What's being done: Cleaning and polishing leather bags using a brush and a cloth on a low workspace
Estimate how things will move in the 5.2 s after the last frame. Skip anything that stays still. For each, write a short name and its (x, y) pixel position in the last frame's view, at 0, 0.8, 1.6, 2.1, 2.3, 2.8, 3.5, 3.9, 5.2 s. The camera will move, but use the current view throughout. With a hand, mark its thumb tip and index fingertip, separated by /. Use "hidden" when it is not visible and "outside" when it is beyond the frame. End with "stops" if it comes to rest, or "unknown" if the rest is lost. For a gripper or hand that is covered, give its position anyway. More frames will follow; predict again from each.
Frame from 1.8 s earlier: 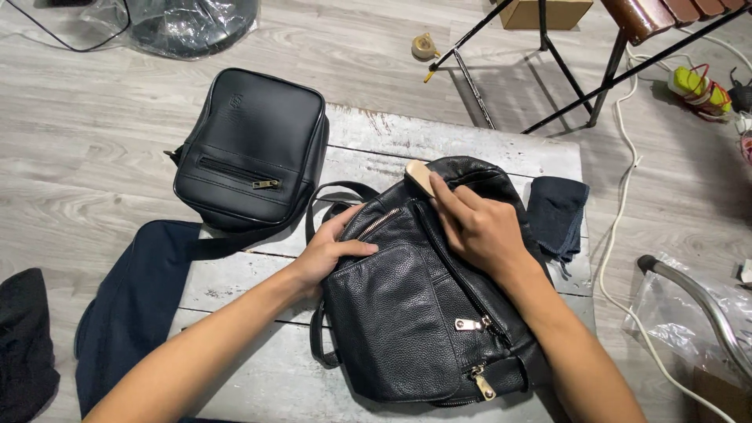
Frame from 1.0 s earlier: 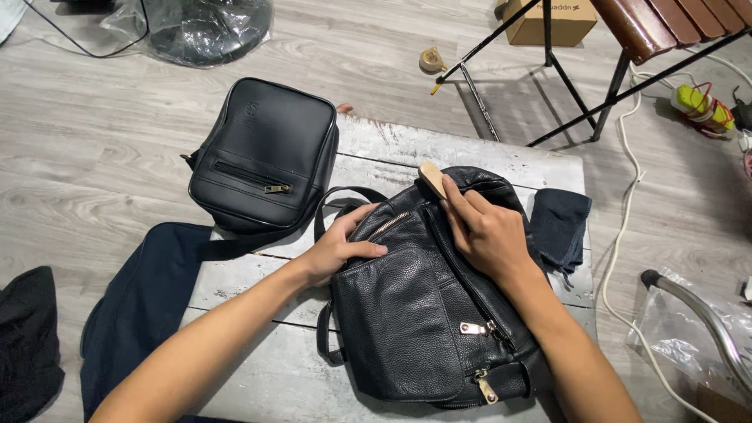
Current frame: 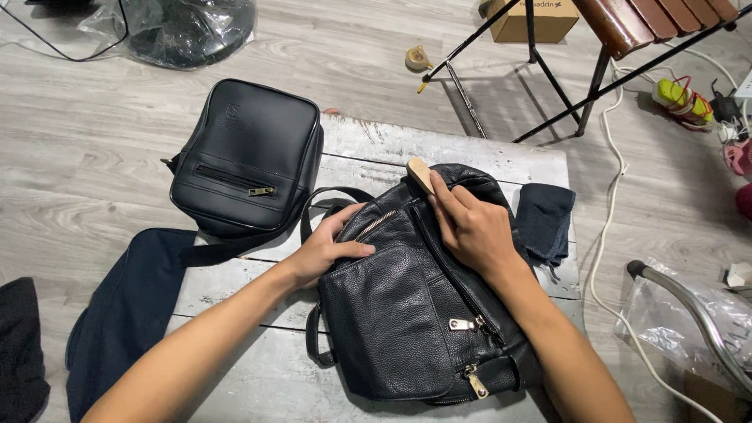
small wooden brush: (422, 175) (412, 190) (434, 172) (435, 169) (435, 169) (445, 165) stops
right hand: (434, 198)/(428, 174) (430, 211)/(421, 191) (443, 193)/(438, 170) (444, 189)/(438, 168) (444, 190)/(439, 168) (450, 184)/(450, 167) (454, 185)/(456, 165) (453, 185)/(454, 164) (449, 183)/(449, 164)

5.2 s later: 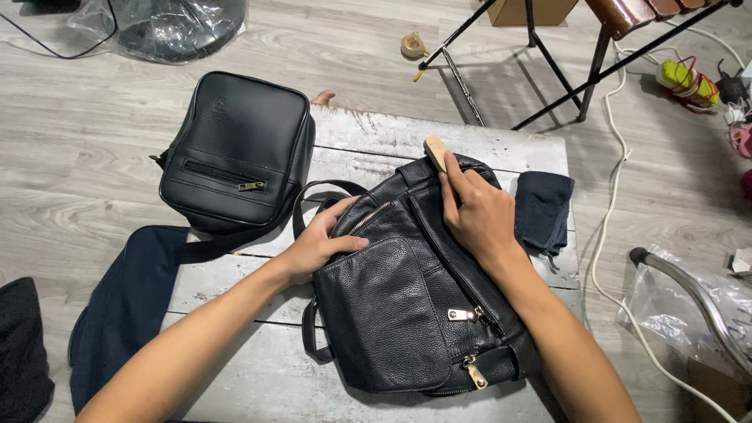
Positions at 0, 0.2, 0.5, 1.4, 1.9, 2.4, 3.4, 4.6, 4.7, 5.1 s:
small wooden brush: (438, 154) (437, 153) (437, 152) (459, 165) (459, 164) (455, 167) (456, 168) (418, 158) (397, 171) (453, 153)
right hand: (442, 174)/(442, 154) (442, 173)/(442, 153) (443, 173)/(443, 152) (467, 187)/(465, 164) (465, 187)/(463, 161) (463, 189)/(460, 165) (463, 188)/(462, 165) (440, 180)/(424, 158) (416, 191)/(404, 176) (456, 173)/(454, 148)

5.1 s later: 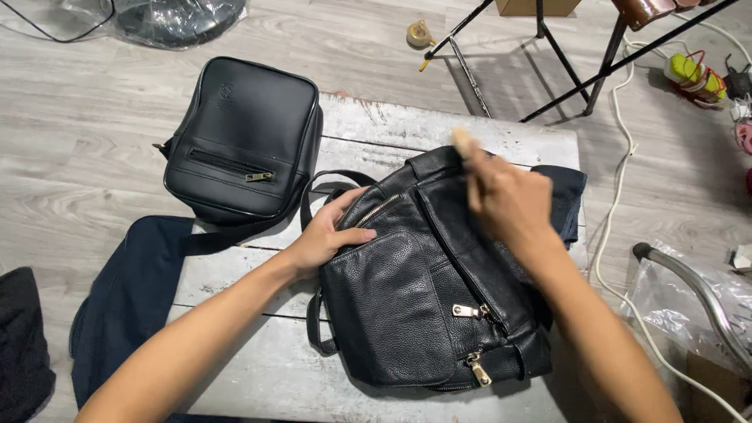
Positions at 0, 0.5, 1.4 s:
small wooden brush: (465, 146) (447, 155) (370, 189)
left hand: (374, 242)/(376, 191) (376, 243)/(378, 191) (309, 189)/(372, 186)
right hand: (468, 166)/(466, 141) (460, 178)/(455, 160) (400, 203)/(380, 186)

